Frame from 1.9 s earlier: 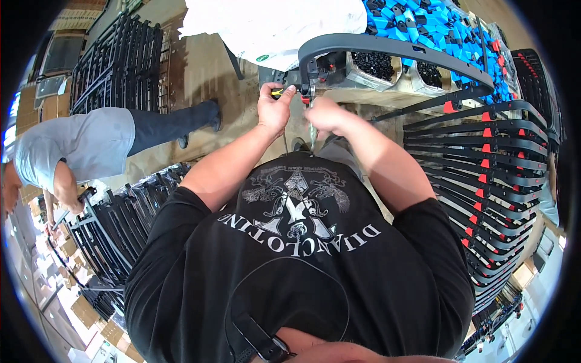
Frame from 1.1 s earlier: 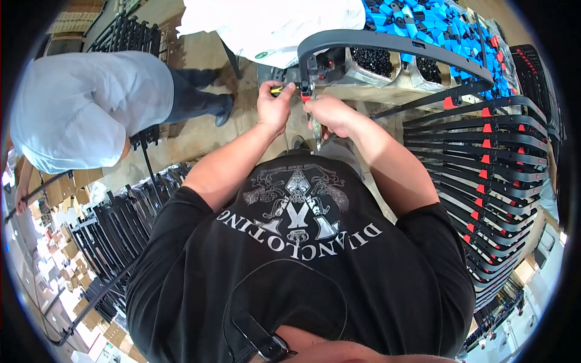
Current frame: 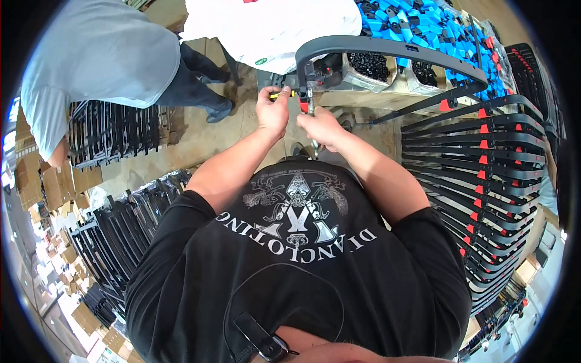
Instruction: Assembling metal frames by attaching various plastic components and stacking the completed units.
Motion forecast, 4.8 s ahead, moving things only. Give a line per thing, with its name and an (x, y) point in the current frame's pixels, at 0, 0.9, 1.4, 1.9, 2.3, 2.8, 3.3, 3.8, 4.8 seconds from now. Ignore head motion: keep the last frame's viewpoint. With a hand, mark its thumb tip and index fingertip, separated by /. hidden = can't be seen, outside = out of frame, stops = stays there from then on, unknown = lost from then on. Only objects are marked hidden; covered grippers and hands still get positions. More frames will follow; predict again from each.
yellow and black T-handle wrench: (277, 95) (277, 105) (280, 101) (262, 103) (341, 119) (447, 126) (463, 112) (455, 104) (452, 112)
silver ratchet wrench: (312, 118) (313, 116) (315, 115) (380, 142) (398, 127) (435, 112) (428, 116) (445, 120) (441, 130)
left hand: (286, 89)/(281, 92) (292, 113)/(286, 110) (294, 107)/(287, 109) (270, 95)/(269, 104) (342, 128)/(339, 125) (442, 118)/(433, 114) (441, 114)/(429, 94) (452, 117)/(449, 113) (448, 126)/(443, 128)
right hand: (299, 120)/(307, 122) (302, 132)/(318, 121) (306, 130)/(312, 125) (372, 146)/(373, 145) (395, 133)/(393, 125) (448, 118)/(437, 110) (462, 108)/(457, 107) (460, 98)/(450, 101) (457, 95)/(448, 103)

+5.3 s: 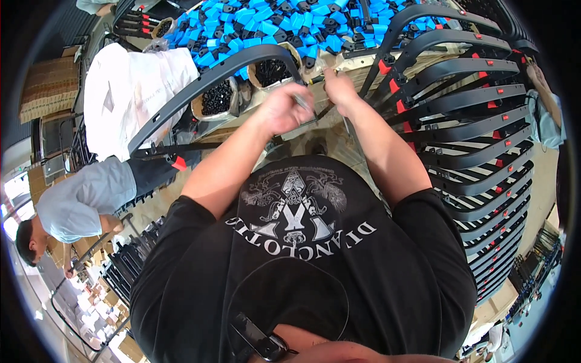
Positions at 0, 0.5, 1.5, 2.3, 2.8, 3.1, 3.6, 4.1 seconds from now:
yellow and black T-handle wrench: (330, 85) (330, 83) (328, 81) (331, 90) (325, 81) (347, 81) (231, 102) (221, 101)
silver ratchet wrench: (304, 105) (311, 118) (310, 118) (308, 113) (246, 107) (208, 109) (213, 107) (213, 107)
left hand: (309, 100)/(314, 108) (317, 116)/(319, 115) (313, 111)/(307, 111) (316, 114)/(302, 108) (256, 116)/(256, 117) (217, 114)/(206, 106) (220, 170)/(222, 165) (188, 151)/(186, 152)
right hand: (327, 69)/(327, 79) (315, 75)/(324, 81) (310, 77)/(329, 80) (323, 112)/(332, 118) (315, 87)/(322, 73) (324, 80)/(347, 71) (219, 98)/(224, 94) (310, 97)/(332, 92)

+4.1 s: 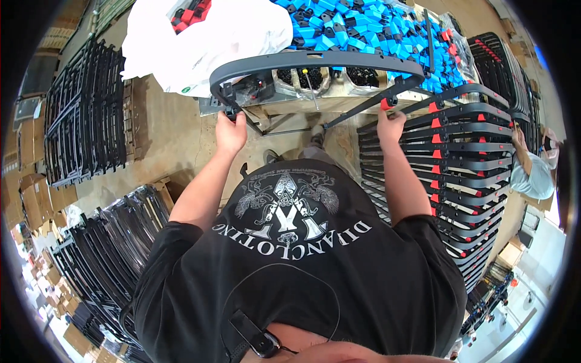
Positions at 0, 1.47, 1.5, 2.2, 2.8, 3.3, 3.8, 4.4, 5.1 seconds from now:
black metal frame with red end clips: (318, 58) (325, 74) (323, 74) (320, 66) (317, 52) stops
yellow and black T-handle wrench: (309, 83) (309, 83) (309, 83) (309, 83) (314, 78) (263, 102) (207, 127) (211, 115) (215, 117)
silver ratchet wrench: (296, 82) (296, 82) (296, 82) (296, 82) (310, 85) (292, 112) (305, 118) (289, 142) (295, 149)
left hand: (242, 114)/(233, 115) (236, 120)/(234, 123) (235, 121)/(234, 124) (238, 114)/(224, 112) (238, 123)/(213, 115) (268, 110)/(264, 92) (203, 119)/(203, 118) (211, 106)/(212, 108) (213, 107)/(214, 108)
right hand: (380, 110)/(394, 113) (382, 111)/(387, 116) (383, 111)/(388, 113) (312, 94)/(314, 108) (311, 99)/(314, 104) (301, 136)/(301, 138) (300, 128)/(303, 126) (282, 152)/(289, 152) (286, 159)/(292, 160)

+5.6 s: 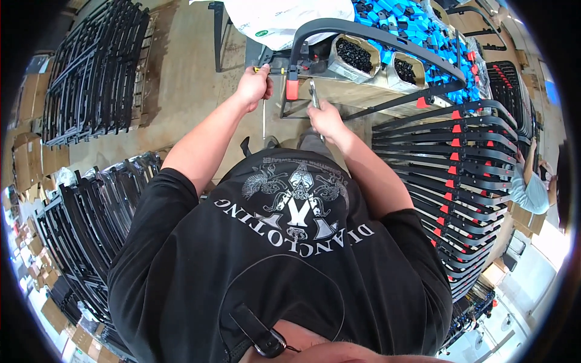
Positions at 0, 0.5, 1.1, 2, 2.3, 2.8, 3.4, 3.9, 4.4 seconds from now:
yellow and black T-handle wrench: (263, 80) (262, 84) (258, 83) (263, 84) (261, 81) (233, 78) (361, 75) (369, 59) (366, 65)
silver ratchet wrench: (315, 102) (297, 95) (296, 92) (299, 89) (305, 88) (370, 142) (353, 72) (361, 63) (363, 63)
left hand: (268, 65)/(266, 72) (266, 73)/(266, 77) (270, 77)/(267, 79) (275, 100)/(267, 97) (277, 88)/(271, 90) (241, 79)/(242, 82) (349, 95)/(338, 86) (298, 90)/(277, 82) (295, 84)/(275, 69)
right hand: (309, 108)/(310, 112) (289, 100)/(294, 92) (287, 101)/(297, 92) (286, 96)/(296, 89) (298, 94)/(302, 91) (364, 131)/(364, 137) (359, 89)/(356, 86) (371, 68)/(375, 65) (409, 30)/(414, 33)

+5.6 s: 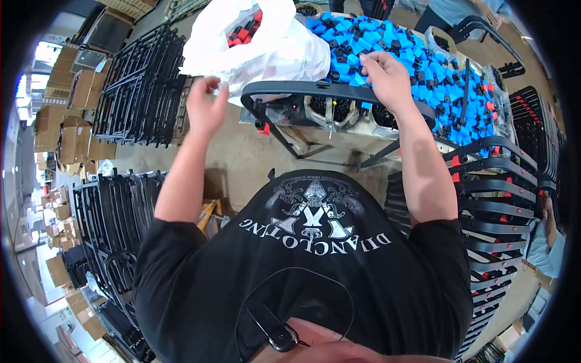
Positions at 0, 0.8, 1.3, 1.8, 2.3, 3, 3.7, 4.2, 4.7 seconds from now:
small red and black plastic insert: hidden hidden (307, 123) (320, 82) (320, 82) (322, 74) (326, 80) (324, 83) hidden
left hand: (227, 89)/(219, 83) (294, 117)/(283, 108) (309, 129)/(307, 115) (321, 87)/(325, 76) (320, 88)/(324, 77) (320, 85)/(327, 75) (323, 86)/(323, 80) (323, 94)/(326, 78) (375, 107)/(367, 88)
right hand: (362, 59)/(363, 65) (364, 67)/(368, 70) (366, 64)/(368, 68) (363, 65)/(365, 67) (366, 65)/(368, 69) (370, 64)/(371, 67) (369, 64)/(371, 66) (380, 60)/(380, 61) (415, 72)/(419, 77)

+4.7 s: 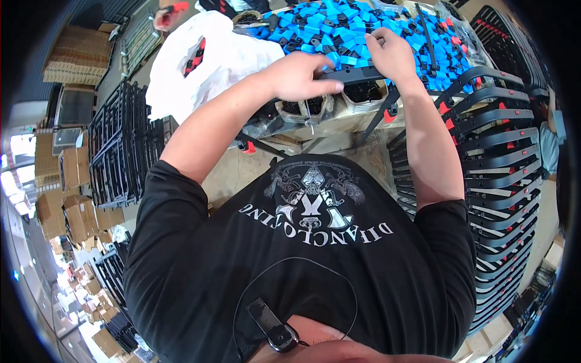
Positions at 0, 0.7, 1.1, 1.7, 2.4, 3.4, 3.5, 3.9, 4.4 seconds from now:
black metal frame with red end clips: (322, 78) (322, 78) (314, 89) (316, 170) (314, 240) (400, 343) (402, 360) outside outside
small red and black plastic insert: hidden hidden (283, 96) (257, 172) (271, 242) (400, 355) outside outside outside
left hand: (340, 89)/(326, 73) (337, 74)/(326, 74) (276, 89)/(268, 101) (251, 171)/(247, 171) (254, 196)/(245, 191) (391, 358)/(393, 359) outside outside outside
right hand: (368, 38)/(373, 41) (364, 41)/(371, 44) (367, 45)/(372, 47) (382, 158)/(381, 155) (378, 282)/(377, 279) (406, 361)/(401, 357) outside outside outside

